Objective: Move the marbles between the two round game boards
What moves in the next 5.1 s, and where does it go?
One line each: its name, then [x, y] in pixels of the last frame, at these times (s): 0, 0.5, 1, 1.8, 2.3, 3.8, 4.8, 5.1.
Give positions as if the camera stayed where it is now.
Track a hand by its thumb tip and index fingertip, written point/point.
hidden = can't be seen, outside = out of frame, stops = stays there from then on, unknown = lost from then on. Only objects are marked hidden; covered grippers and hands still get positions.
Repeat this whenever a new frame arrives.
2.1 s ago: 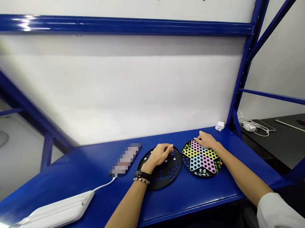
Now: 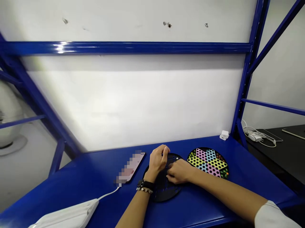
left hand: [167, 146]/[169, 154] [169, 147]/[170, 154] [172, 148]/[172, 157] [175, 150]/[175, 159] [176, 150]/[176, 160] [197, 153]/[194, 156] [181, 164]/[175, 168] [185, 155]/[184, 158]
right hand: [167, 178]/[172, 177] [199, 146]/[201, 149] [203, 148]/[207, 150] [200, 148]/[208, 152] [184, 152]/[193, 160] [200, 143]/[204, 149] [201, 145]/[205, 149] [199, 149]/[202, 148]

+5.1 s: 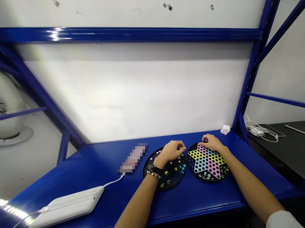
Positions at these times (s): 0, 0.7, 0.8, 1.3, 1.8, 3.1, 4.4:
left hand: [185, 148]/[185, 150] [194, 157]/[192, 157] [193, 157]/[192, 160] [191, 150]/[188, 156] [181, 152]/[177, 156] [196, 169]/[195, 161] [198, 163]/[196, 166]
right hand: [200, 143]/[203, 142] [203, 143]/[209, 143] [203, 143]/[209, 143] [203, 142]/[209, 143] [203, 143]/[208, 143] [211, 141]/[210, 142] [204, 142]/[209, 142]

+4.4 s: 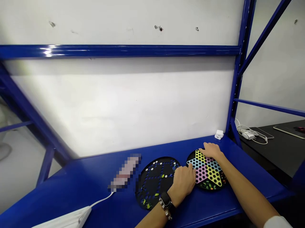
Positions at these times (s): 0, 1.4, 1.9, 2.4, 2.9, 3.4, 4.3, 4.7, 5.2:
Chinese checkers board with colorful star: [206, 168] [203, 168] [202, 168] [203, 168] [201, 164] [198, 161] [201, 167] stops
left hand: [194, 172]/[192, 175] [187, 165]/[184, 164] [191, 167]/[186, 171] [189, 164]/[186, 173] [178, 158]/[176, 157] [187, 165]/[181, 162] [187, 163]/[185, 168] [186, 162]/[183, 170] [174, 156]/[172, 163]
right hand: [199, 149]/[204, 148] [200, 148]/[206, 149] [200, 148]/[205, 149] [200, 148]/[205, 149] [206, 146]/[208, 148] [202, 149]/[200, 147] [197, 149]/[202, 152] stops

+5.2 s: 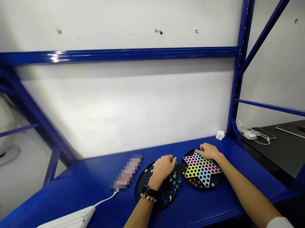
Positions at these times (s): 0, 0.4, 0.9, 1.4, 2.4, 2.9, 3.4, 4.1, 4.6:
Chinese checkers board with colorful star: [202, 168] [203, 169] [202, 169] [202, 169] [205, 173] [204, 174] [205, 175] [204, 175] [201, 168]
left hand: [176, 157]/[173, 163] [189, 166]/[188, 169] [190, 166]/[187, 174] [174, 159]/[170, 166] [188, 166]/[186, 171] [186, 167]/[185, 167] [188, 168]/[186, 172] [186, 163]/[183, 173] [175, 161]/[171, 167]

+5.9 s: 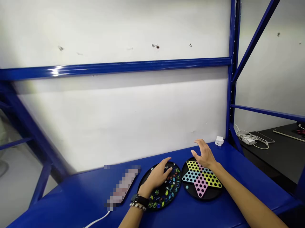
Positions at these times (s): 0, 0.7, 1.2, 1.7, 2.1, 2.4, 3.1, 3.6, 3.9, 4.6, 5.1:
left hand: [171, 167]/[172, 159] [171, 177]/[170, 166] [168, 171]/[169, 165] [153, 166]/[153, 178] [155, 169]/[156, 180] [158, 172]/[159, 179] [173, 197]/[176, 189] [177, 193]/[179, 187] [177, 192]/[179, 191] [186, 182]/[188, 180] [175, 192]/[175, 192]

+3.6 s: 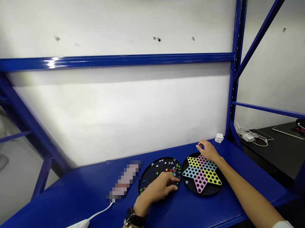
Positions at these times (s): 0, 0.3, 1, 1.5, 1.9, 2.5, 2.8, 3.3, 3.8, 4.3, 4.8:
left hand: [177, 188]/[179, 182] [177, 187]/[179, 186] [186, 177]/[188, 176] [176, 187]/[175, 186] [172, 196]/[174, 190] [175, 182]/[173, 181] [194, 181]/[191, 182] [178, 176]/[177, 175] [190, 178]/[189, 180] [156, 157]/[159, 156] [178, 173]/[182, 173]
right hand: [197, 145]/[199, 148] [197, 146]/[199, 150] [196, 146]/[199, 151] [196, 147]/[199, 152] [196, 148]/[199, 152] [195, 148]/[199, 153] stops

